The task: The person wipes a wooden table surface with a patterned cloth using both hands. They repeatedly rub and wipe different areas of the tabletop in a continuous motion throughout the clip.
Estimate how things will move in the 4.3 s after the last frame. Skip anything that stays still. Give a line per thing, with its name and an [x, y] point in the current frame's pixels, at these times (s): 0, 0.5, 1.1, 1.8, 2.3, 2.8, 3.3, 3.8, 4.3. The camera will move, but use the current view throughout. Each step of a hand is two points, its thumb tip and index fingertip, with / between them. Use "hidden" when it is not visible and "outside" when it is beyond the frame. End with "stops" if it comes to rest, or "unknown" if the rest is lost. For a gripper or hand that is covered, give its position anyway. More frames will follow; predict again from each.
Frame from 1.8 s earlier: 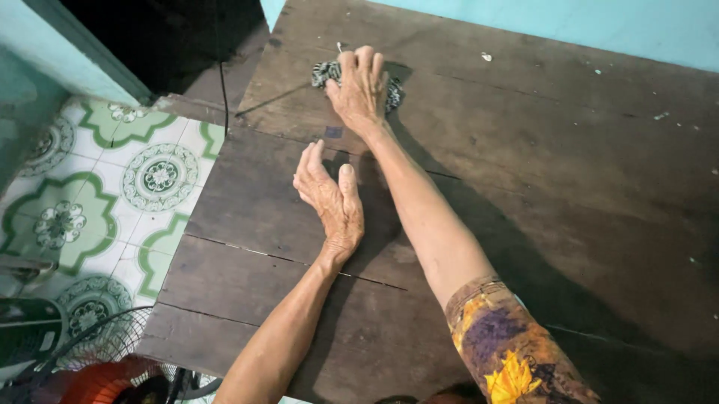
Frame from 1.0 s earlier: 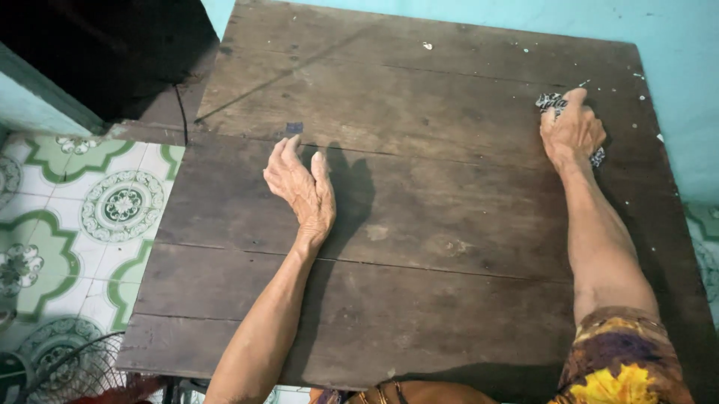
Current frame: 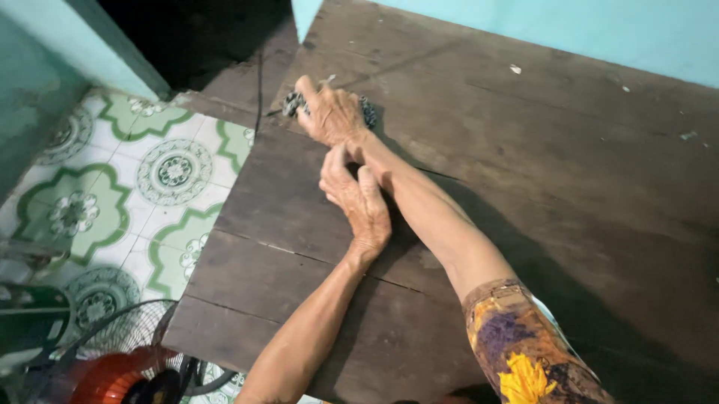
black-and-white patterned cloth: [328, 109] [524, 151] outside [437, 113] [447, 187] [710, 257] [612, 167] [475, 135] outside
left hand: [366, 169]/[344, 143] [357, 173]/[346, 150] [365, 177]/[356, 155] [379, 172]/[370, 154] [377, 172]/[370, 155] [374, 176]/[363, 157] [375, 175]/[371, 159] [376, 173]/[372, 158] [387, 179]/[374, 161]
right hand: [300, 111]/[305, 90] [502, 147]/[516, 132] [712, 202]/outside [411, 107]/[430, 80] [420, 185]/[427, 166] [695, 237]/outside [596, 155]/[632, 142] [449, 128]/[465, 104] [715, 167]/outside

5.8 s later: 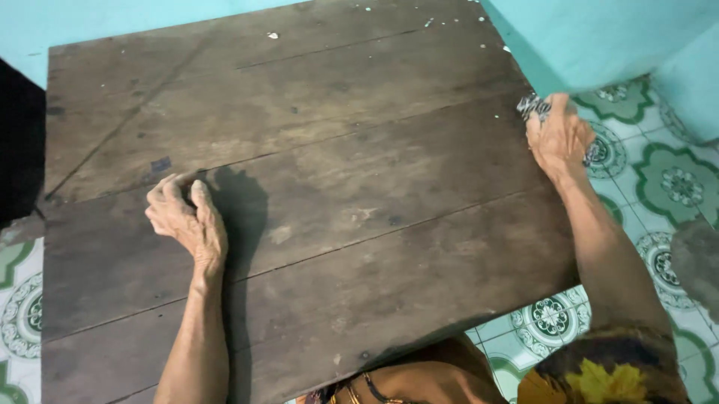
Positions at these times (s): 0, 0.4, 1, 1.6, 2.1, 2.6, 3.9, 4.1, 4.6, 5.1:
black-and-white patterned cloth: [548, 117] [566, 185] [380, 149] [357, 167] [488, 118] [489, 113] hidden hidden hidden [482, 136]
left hand: [200, 184]/[193, 178] [202, 192]/[193, 182] [224, 183]/[214, 177] [227, 181]/[219, 180] [227, 184]/[218, 178] [232, 179]/[224, 179] [218, 172]/[208, 171] [241, 191]/[234, 191] [239, 192]/[232, 193] [239, 196]/[226, 191]
right hand: [534, 117]/[554, 101] [549, 174]/[567, 162] [360, 154]/[363, 138] [341, 175]/[341, 154] [483, 118]/[484, 113] [487, 106]/[482, 109] unknown

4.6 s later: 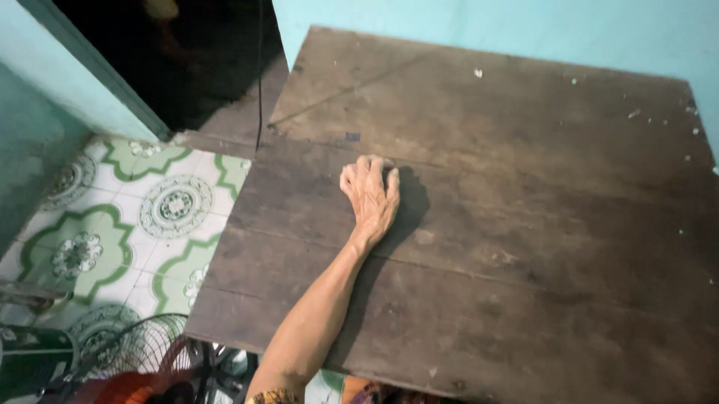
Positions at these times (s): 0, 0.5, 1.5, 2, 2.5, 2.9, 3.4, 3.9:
black-and-white patterned cloth: hidden [653, 230] [691, 225] [544, 188] [519, 222] outside outside outside
left hand: [397, 171]/[391, 169] [398, 175]/[389, 165] [396, 168]/[389, 165] [398, 168]/[390, 165] [396, 163]/[394, 161] [403, 171]/[399, 162] [404, 170]/[401, 160] [407, 177]/[405, 167]

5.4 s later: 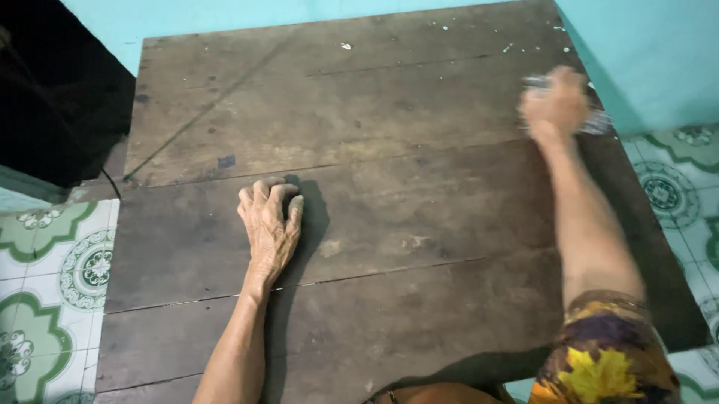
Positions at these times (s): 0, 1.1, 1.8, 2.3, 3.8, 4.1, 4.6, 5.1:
black-and-white patterned cloth: [559, 103] [365, 179] [626, 159] [585, 176] [619, 178] [664, 230] [608, 308] [409, 293]
left hand: [304, 200]/[297, 193] [275, 190]/[278, 190] [293, 196]/[291, 190] [302, 197]/[297, 197] [292, 190]/[294, 188] [294, 190]/[294, 187] [300, 191]/[296, 188] [295, 188]/[293, 184]
right hand: [535, 91]/[561, 69] [330, 199]/[333, 180] [626, 144]/[648, 143] [550, 154]/[576, 144] [614, 159]/[633, 154] [664, 212]/[686, 210] [568, 297]/[593, 286] [364, 336]/[365, 312]

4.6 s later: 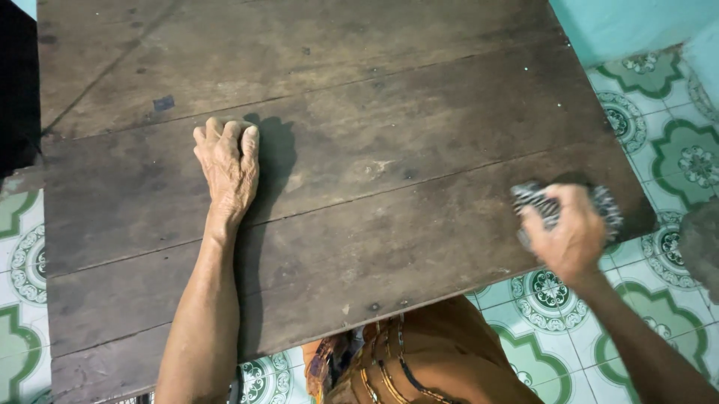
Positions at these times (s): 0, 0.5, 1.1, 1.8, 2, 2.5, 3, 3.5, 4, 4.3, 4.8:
black-and-white patterned cloth: [564, 211] [380, 220] [283, 112] [378, 54] [329, 102] [307, 166] [334, 156] [290, 169] [271, 266] [80, 312] [305, 162]
left hand: [255, 131]/[251, 131] [249, 128]/[247, 125] [197, 126]/[194, 107] [216, 126]/[214, 112] [216, 125]/[219, 112] [249, 137]/[239, 116] [353, 179]/[345, 126] [325, 189]/[306, 162] [315, 291]/[289, 263] [118, 302]/[83, 300] [340, 191]/[326, 157]
right hand: [529, 207]/[550, 191] [341, 266]/[339, 243] [237, 142]/[238, 120] [340, 40]/[351, 28] [284, 121]/[288, 98] [397, 51]/[396, 55] [400, 63]/[389, 63] [398, 63]/[388, 62] stops

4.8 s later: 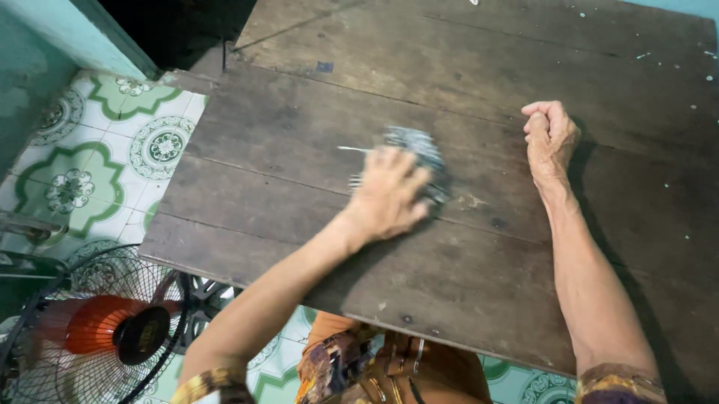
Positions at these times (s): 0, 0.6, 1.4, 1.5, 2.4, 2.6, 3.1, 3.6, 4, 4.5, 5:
black-and-white patterned cloth: [404, 168] [284, 74] [473, 85] [456, 72] [277, 24] [299, 49] [448, 132] [457, 146] [434, 143] [514, 100] [586, 121]
left hand: [425, 206]/[428, 172] [309, 88]/[298, 69] [481, 105]/[488, 93] [465, 94]/[471, 74] [299, 34]/[289, 25] [322, 59]/[316, 38] [455, 159]/[476, 143] [445, 165]/[440, 112] [411, 151]/[430, 111] [411, 148]/[412, 112] [394, 124]/[380, 83]
right hand: [537, 117]/[527, 114] [536, 122]/[525, 118] [532, 126]/[522, 123] [532, 126]/[521, 124] [532, 124]/[522, 123] [531, 126]/[520, 125] [529, 126]/[519, 125] [466, 150]/[481, 102] [429, 156]/[432, 106] [505, 99]/[520, 81] [571, 126]/[602, 99]

